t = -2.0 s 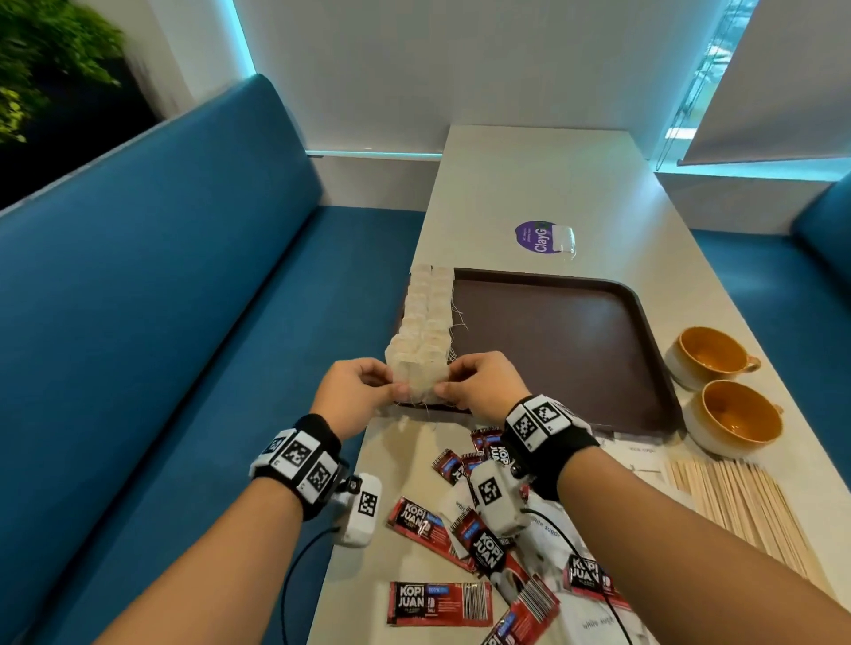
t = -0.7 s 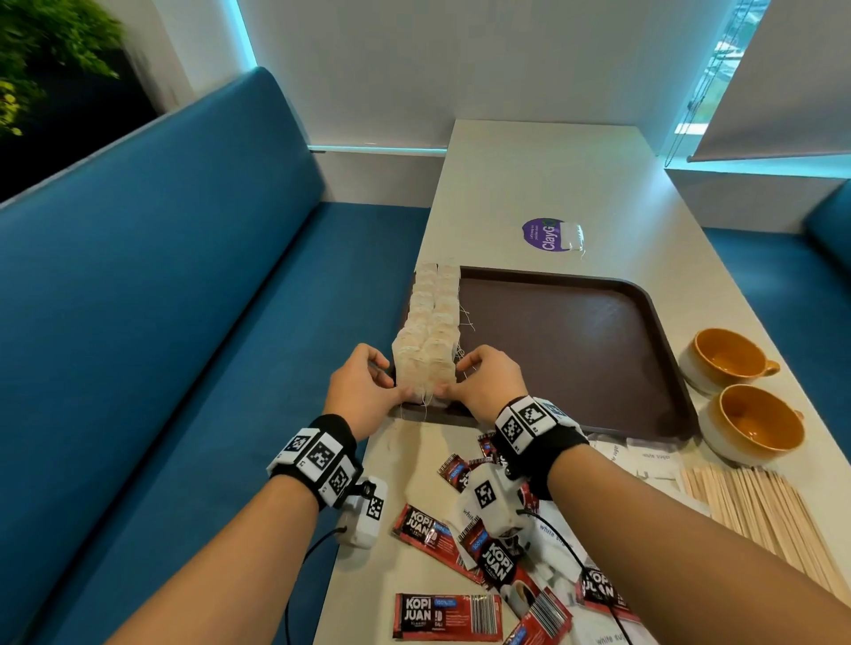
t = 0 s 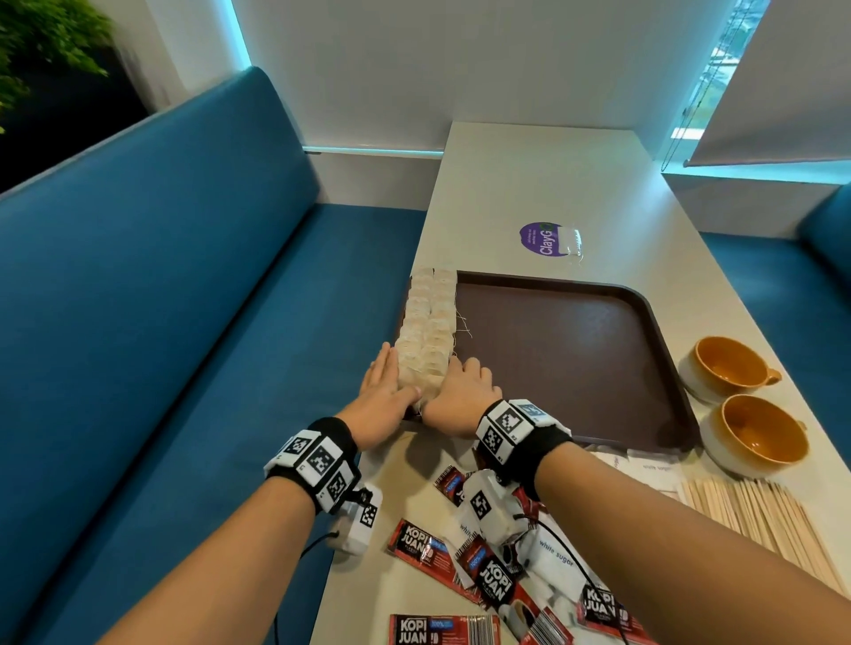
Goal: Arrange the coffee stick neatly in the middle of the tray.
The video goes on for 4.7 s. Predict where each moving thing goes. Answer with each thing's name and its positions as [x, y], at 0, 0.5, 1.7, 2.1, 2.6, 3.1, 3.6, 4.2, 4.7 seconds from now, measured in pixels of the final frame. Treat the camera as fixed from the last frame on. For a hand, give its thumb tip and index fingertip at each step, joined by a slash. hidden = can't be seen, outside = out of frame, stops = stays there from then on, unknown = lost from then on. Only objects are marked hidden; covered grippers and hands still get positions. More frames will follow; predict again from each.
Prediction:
bunch of red coffee sticks: [481, 564] [481, 564] [481, 564] [458, 623] [425, 566] [427, 543] [422, 579] [468, 468] [462, 480]
small bunch of red coffee sticks: hidden hidden outside outside [563, 561] [489, 596] [684, 526] [655, 602] [698, 580]
left hand: [415, 386]/[392, 348] [418, 409]/[385, 339] outside/[464, 614] outside/[455, 620] [395, 614]/[413, 616] [437, 577]/[431, 533] [429, 617]/[416, 620] [497, 488]/[454, 479] [484, 499]/[476, 510]
right hand: [419, 396]/[452, 362] [475, 350]/[485, 330] outside outside [562, 563]/[574, 573] [490, 624]/[502, 574] [666, 556]/[657, 537] [639, 633]/[632, 594] [667, 602]/[684, 608]

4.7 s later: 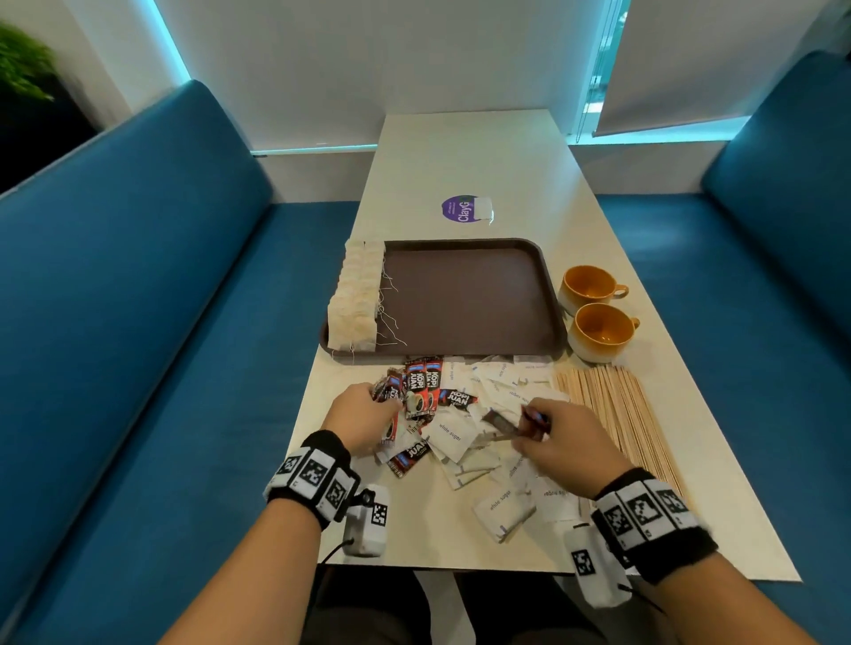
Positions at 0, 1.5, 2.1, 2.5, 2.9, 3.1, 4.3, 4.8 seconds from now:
bunch of red coffee sticks: [387, 396] [387, 394] [364, 366] [400, 373] [408, 390] [394, 374] [366, 369] [391, 458]
small bunch of red coffee sticks: [535, 420] [441, 370] [435, 379] [481, 357] [450, 389] [444, 391] [498, 380] [447, 465]
left hand: [396, 399]/[392, 409] [401, 404]/[374, 412] [376, 362]/[383, 373] [403, 395]/[403, 378] [414, 409]/[412, 389] [395, 381]/[392, 381] [377, 387]/[376, 373] [401, 484]/[385, 471]
right hand: [516, 439]/[524, 439] [429, 376]/[450, 387] [425, 385]/[438, 390] [474, 369]/[474, 349] [443, 409]/[459, 400] [432, 413]/[453, 394] [489, 365]/[486, 360] [447, 480]/[422, 455]

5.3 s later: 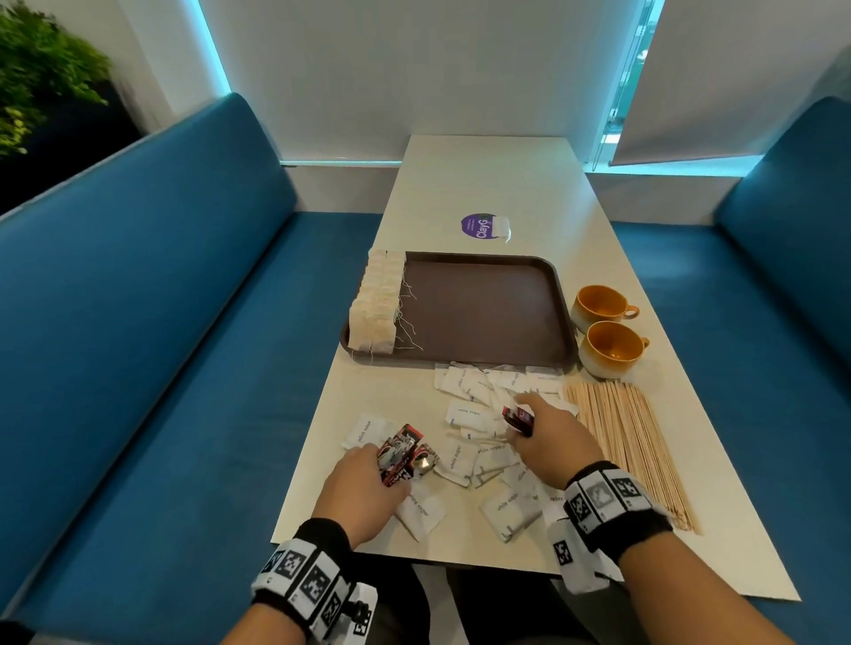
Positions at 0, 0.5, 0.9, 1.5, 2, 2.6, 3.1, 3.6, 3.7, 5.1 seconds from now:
bunch of red coffee sticks: [402, 455] [387, 428] [386, 409] [427, 430] [402, 425] [359, 414] [313, 428] hidden hidden hidden
small bunch of red coffee sticks: [519, 420] [476, 430] [527, 382] hidden hidden hidden hidden hidden hidden hidden
red Kopi Juan coffee stick: hidden hidden hidden hidden [426, 414] [435, 429] [447, 312] hidden hidden [428, 256]
left hand: [406, 473]/[392, 465] [396, 445]/[388, 459] [421, 434]/[415, 403] [471, 451]/[468, 424] [436, 442]/[445, 417] [405, 425]/[398, 415] [341, 419]/[346, 423] unknown
right hand: [510, 427]/[513, 394] [467, 441]/[468, 406] [498, 366]/[498, 370] [425, 381]/[423, 399] [440, 422]/[445, 412] [460, 429]/[458, 411] [469, 317]/[473, 305] unknown

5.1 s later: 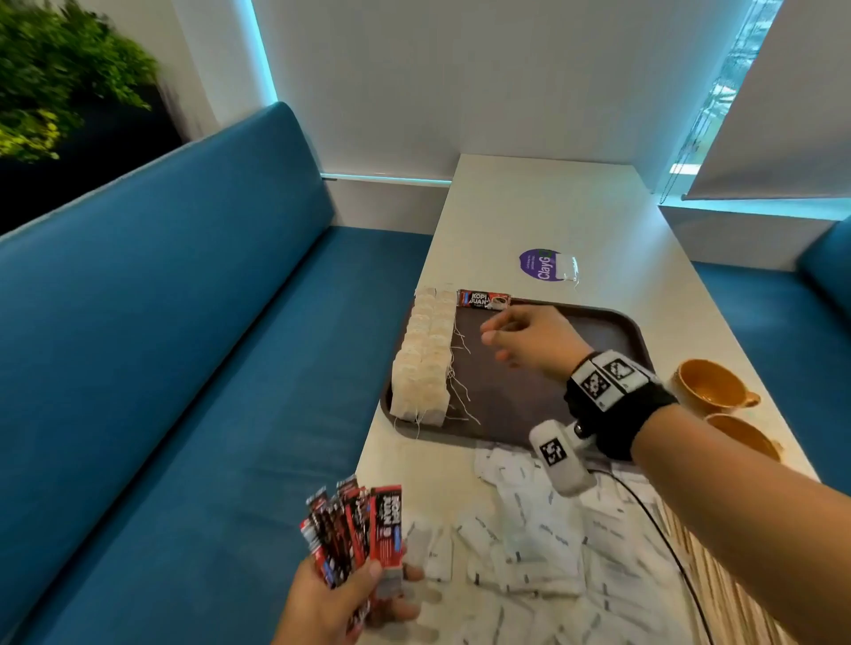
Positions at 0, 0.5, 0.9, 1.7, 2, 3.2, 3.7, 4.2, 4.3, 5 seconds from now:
bunch of red coffee sticks: hidden [359, 548] [347, 545] [332, 556] [335, 559] hidden hidden hidden [347, 541] [344, 553]
red Kopi Juan coffee stick: hidden [409, 547] [432, 529] [429, 555] [425, 559] hidden hidden [484, 310] stops
red Kopi Juan coffee stick: hidden hidden hidden hidden hidden hidden hidden hidden [395, 539] [431, 535]

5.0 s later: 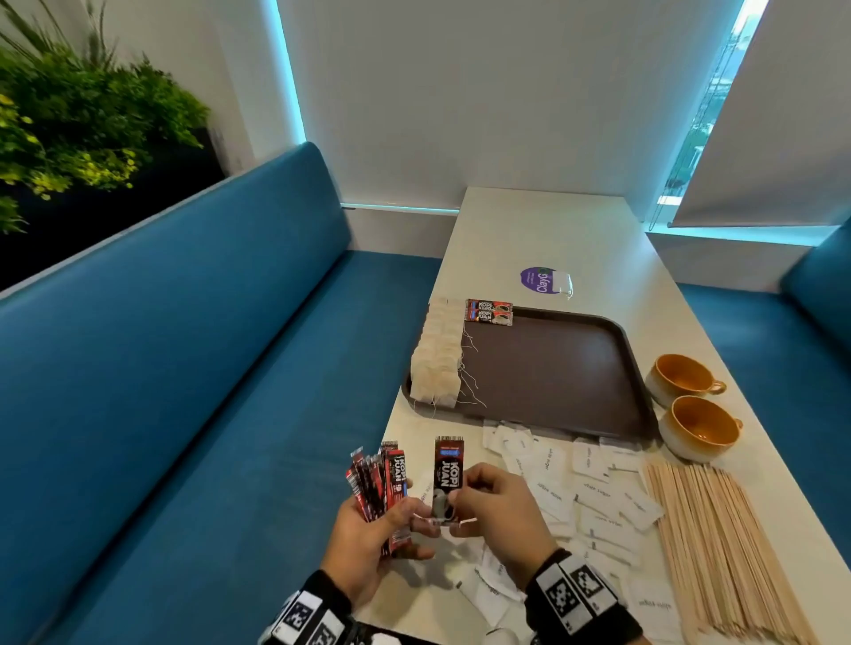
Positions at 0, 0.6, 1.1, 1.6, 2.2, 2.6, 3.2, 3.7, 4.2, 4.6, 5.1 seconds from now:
red Kopi Juan coffee stick: [448, 479] [441, 499] [505, 348] [498, 339] [492, 329] stops
red Kopi Juan coffee stick: hidden hidden hidden hidden hidden hidden [422, 486] [453, 478] [441, 495] [459, 488] [448, 495]
right hand: [454, 502]/[454, 501] [472, 505]/[466, 487] [532, 364]/[536, 348] unknown

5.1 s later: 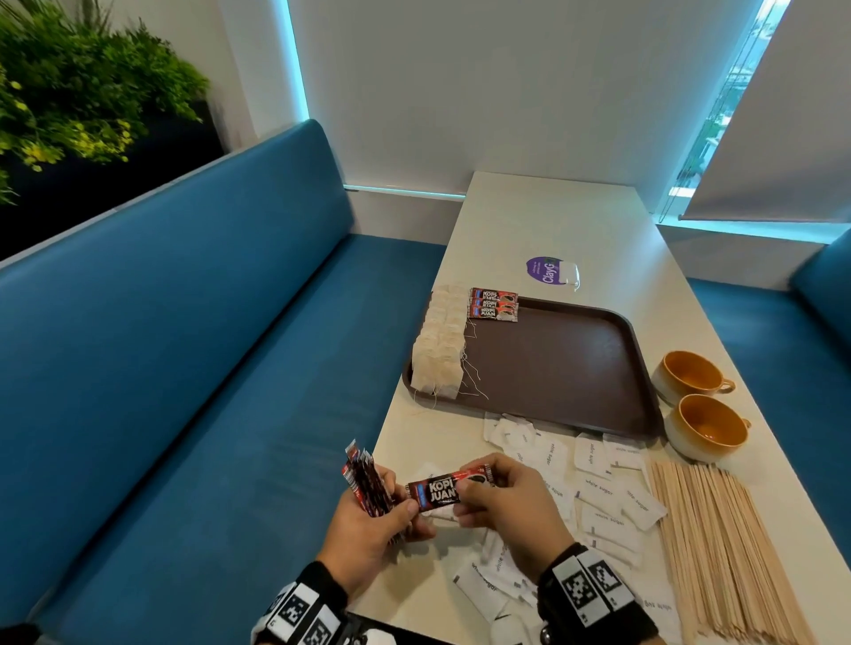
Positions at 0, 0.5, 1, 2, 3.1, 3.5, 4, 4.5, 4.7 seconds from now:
red Kopi Juan coffee stick: [448, 488] [507, 342] [494, 325] stops
red Kopi Juan coffee stick: hidden hidden hidden hidden [454, 506] [485, 518] [441, 504] [452, 472] [481, 405]
left hand: [419, 514]/[399, 494] [409, 503]/[401, 475] [422, 506]/[406, 482] [411, 521]/[412, 479] [420, 504]/[412, 497] [416, 494]/[413, 479] [408, 498]/[404, 495] [410, 478]/[403, 476] [405, 495]/[400, 461]
right hand: [463, 493]/[465, 483] [532, 360]/[531, 341] [514, 326]/[524, 311] [518, 317]/[522, 312] [483, 508]/[474, 491] [481, 491]/[464, 475] [461, 494]/[470, 482] [483, 484]/[486, 468] [510, 419]/[514, 403]

